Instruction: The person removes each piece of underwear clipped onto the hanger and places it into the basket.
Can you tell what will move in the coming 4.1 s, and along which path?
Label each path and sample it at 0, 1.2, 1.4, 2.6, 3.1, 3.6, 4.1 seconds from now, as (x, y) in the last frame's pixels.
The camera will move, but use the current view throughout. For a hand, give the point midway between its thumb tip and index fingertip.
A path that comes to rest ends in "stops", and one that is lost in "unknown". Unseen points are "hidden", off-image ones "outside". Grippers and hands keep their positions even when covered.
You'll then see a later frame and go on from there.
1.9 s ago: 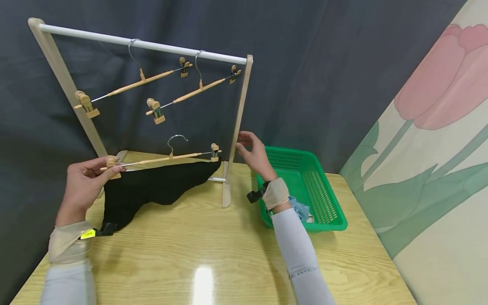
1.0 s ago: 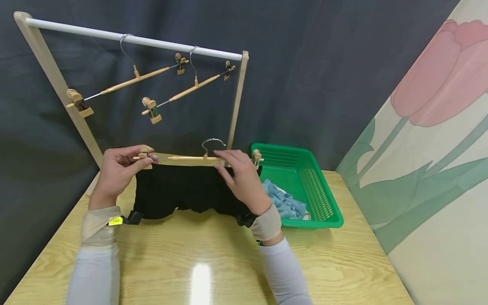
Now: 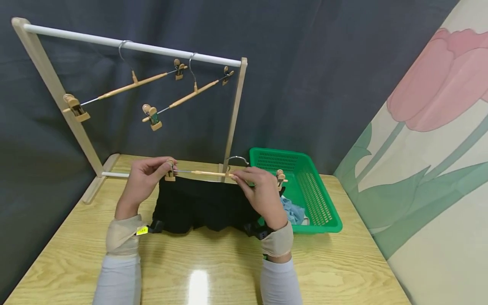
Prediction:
wooden clip hanger: (226, 175) (223, 174) (224, 174) (217, 175) (217, 173) stops
black underwear: (210, 204) (221, 226) (222, 225) (222, 226) (226, 225) stops
left hand: (180, 163) (179, 161) (181, 157) (213, 175) stops
right hand: (237, 177) (233, 177) (234, 176) (243, 172) (272, 164) (266, 170) (267, 169)

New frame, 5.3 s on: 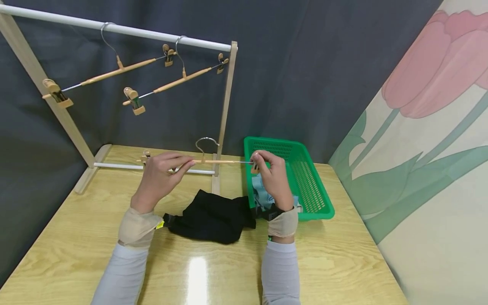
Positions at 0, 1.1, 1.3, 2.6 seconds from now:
wooden clip hanger: (203, 162) (188, 161) (180, 158) (116, 155)
left hand: (200, 162) (183, 163) (174, 161) (104, 162)
right hand: (257, 158) (251, 143) (247, 132) (227, 122)

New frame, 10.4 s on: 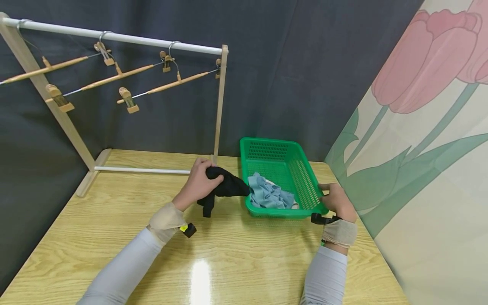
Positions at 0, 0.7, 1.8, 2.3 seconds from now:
black underwear: (226, 184) (268, 170) (277, 190) hidden
left hand: (226, 172) (266, 160) (276, 192) unknown

